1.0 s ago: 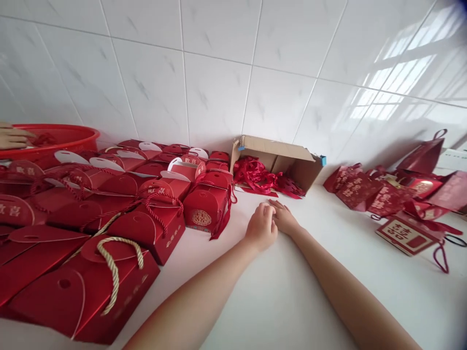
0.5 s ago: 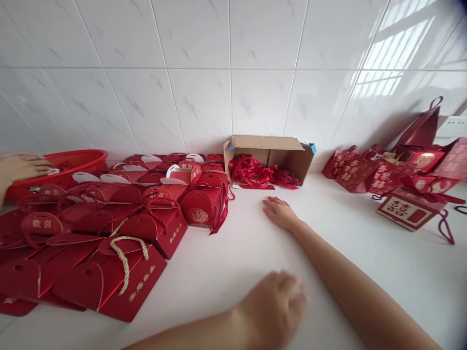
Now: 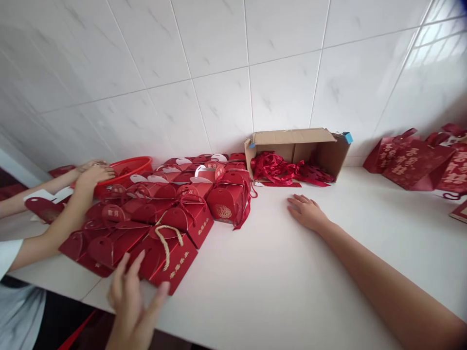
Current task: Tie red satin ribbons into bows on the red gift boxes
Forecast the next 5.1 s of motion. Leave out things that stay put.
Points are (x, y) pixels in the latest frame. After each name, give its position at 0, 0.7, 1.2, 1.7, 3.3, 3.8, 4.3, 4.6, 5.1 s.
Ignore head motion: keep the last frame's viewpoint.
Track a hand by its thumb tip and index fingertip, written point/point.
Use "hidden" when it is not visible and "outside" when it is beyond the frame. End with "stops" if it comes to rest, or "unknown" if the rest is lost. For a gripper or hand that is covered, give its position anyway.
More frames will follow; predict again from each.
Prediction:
red gift box with gold rope handle: (162, 257) (190, 258) (277, 249) (299, 256) (308, 270) (312, 271) (291, 253) (291, 253) (279, 256)
red satin ribbon: hidden hidden hidden hidden (307, 104) (333, 146) (380, 221) (305, 199) (318, 211)
left hand: (157, 278)/(137, 252) (186, 277)/(174, 257) (254, 275)/(259, 259) (276, 281)/(259, 269) (319, 282)/(311, 243) (324, 282)/(311, 243) (292, 254)/(290, 228) (295, 256)/(291, 229) (279, 256)/(286, 221)
right hand: (291, 208)/(289, 200) (279, 216)/(276, 210) (277, 218)/(275, 208) (282, 197)/(280, 187) outside/(329, 11) unknown

